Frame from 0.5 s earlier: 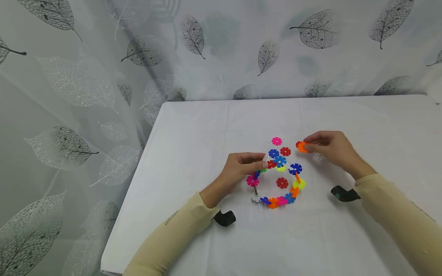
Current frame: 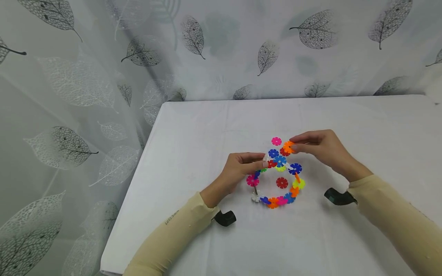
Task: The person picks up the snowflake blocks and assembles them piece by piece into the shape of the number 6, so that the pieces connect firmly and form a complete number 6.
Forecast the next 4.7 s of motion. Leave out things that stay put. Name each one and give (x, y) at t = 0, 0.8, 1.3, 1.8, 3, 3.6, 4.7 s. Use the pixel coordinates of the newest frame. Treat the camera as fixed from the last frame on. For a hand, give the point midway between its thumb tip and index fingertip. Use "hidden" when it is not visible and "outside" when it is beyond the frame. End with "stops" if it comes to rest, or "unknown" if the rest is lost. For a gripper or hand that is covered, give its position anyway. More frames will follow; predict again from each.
orange snowflake block: (289, 147) (273, 149) (271, 151) (271, 152) (269, 158) (264, 155) (263, 152)
right hand: (293, 143) (279, 147) (277, 148) (277, 151) (276, 152) (299, 125) (309, 135)

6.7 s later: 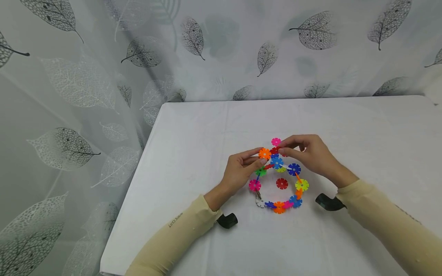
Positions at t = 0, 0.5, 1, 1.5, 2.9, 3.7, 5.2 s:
multicolored snowflake block assembly: (277, 163) (278, 164) (277, 166) (277, 167) (275, 170) stops
orange snowflake block: (265, 154) (266, 155) (265, 157) (266, 159) (266, 163) stops
red snowflake block: (275, 150) (274, 152) (274, 154) (274, 155) (271, 159) stops
left hand: (266, 155) (267, 157) (267, 158) (269, 159) (268, 162) (271, 164) (268, 162)
right hand: (281, 150) (282, 153) (280, 156) (281, 158) (278, 161) (279, 161) (281, 162)

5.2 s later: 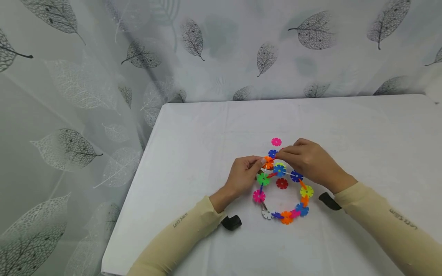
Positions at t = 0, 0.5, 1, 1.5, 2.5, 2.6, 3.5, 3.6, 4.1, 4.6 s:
red snowflake block: (274, 159) (273, 159) (283, 148) (278, 147) (272, 149) (273, 149) (271, 151) (271, 151) (271, 154) (269, 155)
right hand: (282, 161) (284, 161) (290, 149) (282, 147) (275, 149) (274, 150) (273, 148) (273, 149) (274, 150) (288, 125)

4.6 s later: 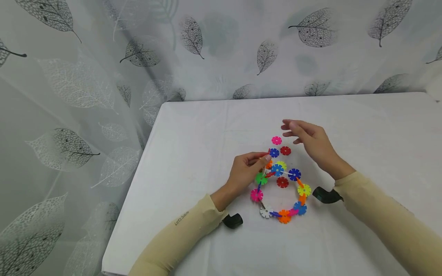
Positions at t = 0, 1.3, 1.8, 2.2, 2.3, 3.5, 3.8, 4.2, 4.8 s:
multicolored snowflake block assembly: (277, 170) (276, 170) (276, 171) (275, 171) (275, 172) (275, 173) (275, 174) (272, 176) (271, 176)
orange snowflake block: (268, 164) (268, 166) (267, 167) (267, 168) (266, 168) (267, 168) (266, 169) (262, 170) (260, 171)
red snowflake block: (268, 155) (267, 154) (267, 155) (267, 155) (266, 156) (267, 157) (266, 158) (265, 162) (263, 163)
red snowflake block: (285, 150) (285, 150) (284, 153) (274, 144) (272, 144) (268, 149) (268, 151) (265, 153) (264, 154)
right hand: (288, 124) (289, 144) (287, 151) (277, 142) (276, 142) (272, 148) (273, 147) (275, 145) (288, 128)

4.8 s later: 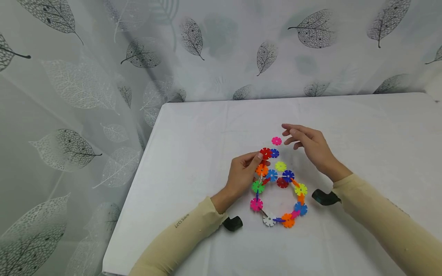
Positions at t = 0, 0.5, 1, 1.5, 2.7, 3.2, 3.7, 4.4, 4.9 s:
multicolored snowflake block assembly: (272, 176) (271, 175) (271, 175) (270, 176) (272, 179) (272, 180) (273, 181) (273, 183) (271, 186)
orange snowflake block: (262, 170) (261, 170) (260, 170) (259, 171) (262, 174) (262, 174) (262, 175) (262, 176) (261, 180)
red snowflake block: (264, 163) (264, 162) (264, 162) (263, 163) (264, 166) (264, 167) (264, 167) (264, 169) (262, 173)
red snowflake block: (266, 153) (265, 154) (264, 154) (264, 155) (265, 157) (265, 158) (265, 160) (265, 162) (264, 165)
yellow snowflake block: (280, 166) (280, 166) (280, 166) (281, 166) (275, 151) (273, 153) (273, 154) (272, 156) (270, 158)
right hand: (288, 128) (298, 130) (284, 163) (283, 165) (280, 150) (278, 152) (278, 154) stops

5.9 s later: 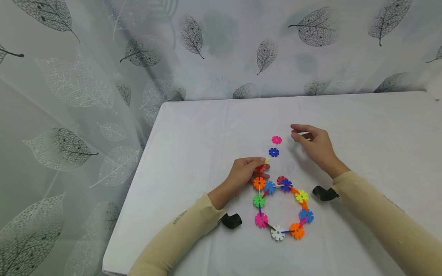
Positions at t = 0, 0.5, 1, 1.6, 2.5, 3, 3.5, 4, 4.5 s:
dark blue snowflake block: (274, 153) (274, 153) (273, 153) (274, 156) (271, 158) (270, 160) (270, 161) (267, 160) (265, 160)
right hand: (294, 130) (282, 147) (278, 153) (281, 155) (278, 155) (276, 159) (277, 158) (280, 154) (294, 128)

